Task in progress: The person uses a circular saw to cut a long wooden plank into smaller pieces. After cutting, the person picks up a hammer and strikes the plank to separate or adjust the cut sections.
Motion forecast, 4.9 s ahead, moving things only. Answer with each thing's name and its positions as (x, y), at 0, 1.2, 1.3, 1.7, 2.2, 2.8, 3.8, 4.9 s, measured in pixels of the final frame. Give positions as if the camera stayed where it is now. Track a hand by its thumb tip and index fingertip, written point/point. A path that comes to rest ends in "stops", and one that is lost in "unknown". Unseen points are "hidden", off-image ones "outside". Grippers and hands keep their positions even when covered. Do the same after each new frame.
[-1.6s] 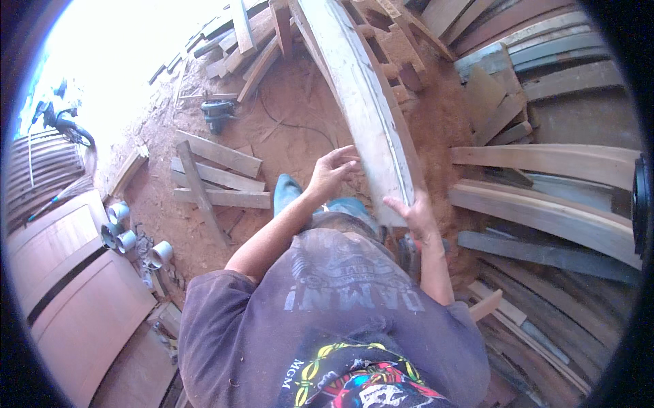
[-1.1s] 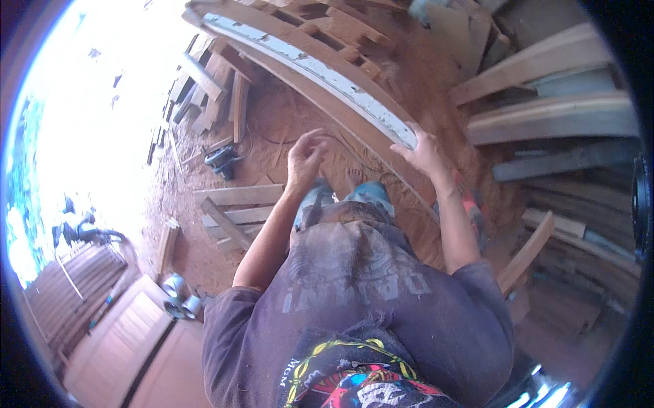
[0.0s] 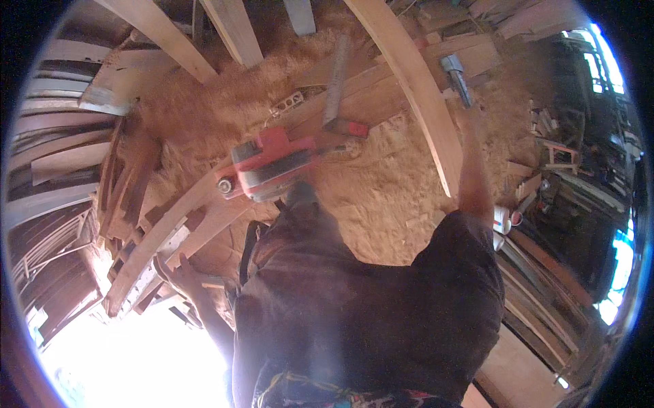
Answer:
long white-painted wooden plank: (153, 265) (158, 256) (158, 252) (155, 256) (157, 254) (156, 258) (151, 254) (153, 254)
hatchet with gray metal head: (458, 79) (288, 189) (225, 231) (211, 244) (213, 262) (188, 259) (190, 250) (191, 251)
left hand: (180, 253)/(158, 251) (161, 266)/(142, 256) (161, 259)/(145, 253) stops
right hand: (458, 102)/(471, 100) (271, 194)/(272, 178) (209, 227)/(216, 226) (194, 244)/(209, 238) (200, 264)/(214, 257) (168, 257)/(177, 255) (169, 253)/(178, 247) (173, 253)/(181, 247)

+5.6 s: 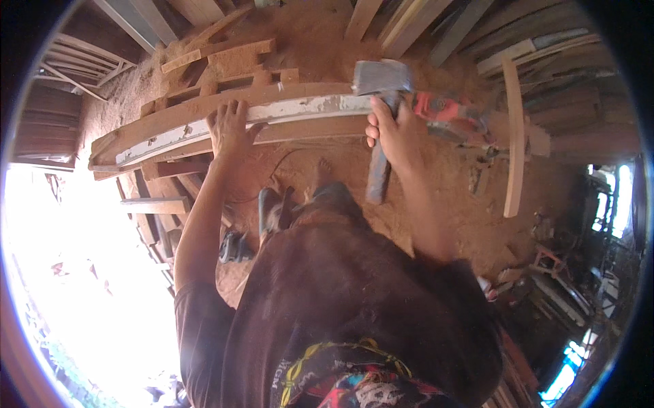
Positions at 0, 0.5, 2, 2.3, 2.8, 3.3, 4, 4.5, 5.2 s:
hatchet with gray metal head: (383, 116) (372, 134) (392, 126) (398, 126) (391, 130) (390, 135) (403, 131) (400, 130) (413, 126)
right hand: (368, 102)/(372, 109) (360, 110)/(366, 118) (379, 107)/(385, 115) (388, 105)/(388, 115) (380, 110)/(383, 118) (384, 107)/(386, 117) (392, 106)/(395, 115) (390, 108)/(394, 115) (405, 107)/(405, 116)

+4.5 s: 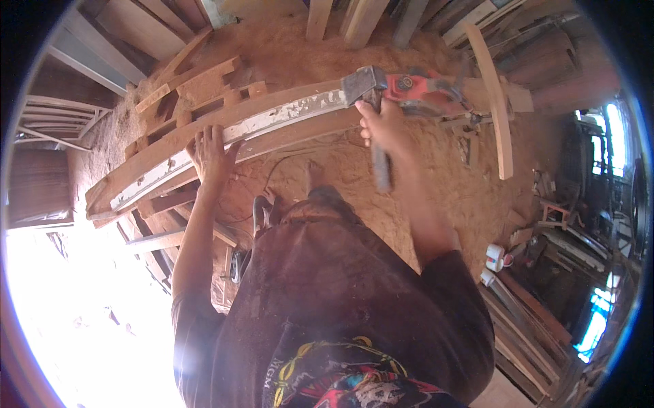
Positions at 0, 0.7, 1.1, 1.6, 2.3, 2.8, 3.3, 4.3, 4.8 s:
hatchet with gray metal head: (374, 119) (385, 113) (381, 117) (386, 111) (390, 120) (397, 110) (398, 115) (318, 132) (410, 115)
right hand: (358, 100)/(365, 106) (373, 95)/(375, 104) (372, 96)/(377, 103) (371, 96)/(374, 102) (384, 95)/(385, 104) (384, 93)/(386, 102) (386, 97)/(389, 105) (313, 126)/(326, 125) (404, 93)/(403, 100)

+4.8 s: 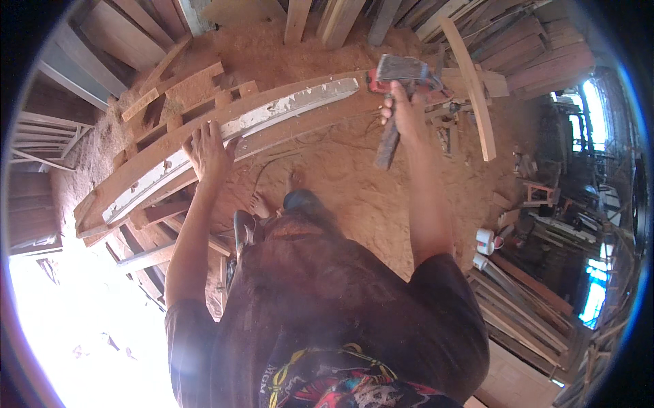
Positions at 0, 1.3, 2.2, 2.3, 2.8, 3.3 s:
long white-painted wooden plank: (225, 131) (223, 138) (215, 140) stops
hatchet with gray metal head: (398, 103) (326, 127) (318, 125) (325, 118) (318, 130) (289, 143)
left hand: (235, 138)/(216, 126) (231, 142)/(211, 128) (176, 176)/(160, 163) (176, 176)/(160, 163) (176, 176)/(159, 164) (181, 175)/(164, 163)
right hand: (391, 83)/(390, 89) (311, 116)/(316, 123) (302, 108)/(310, 115) (308, 101)/(315, 108) (301, 114)/(307, 122) (271, 127)/(280, 132)

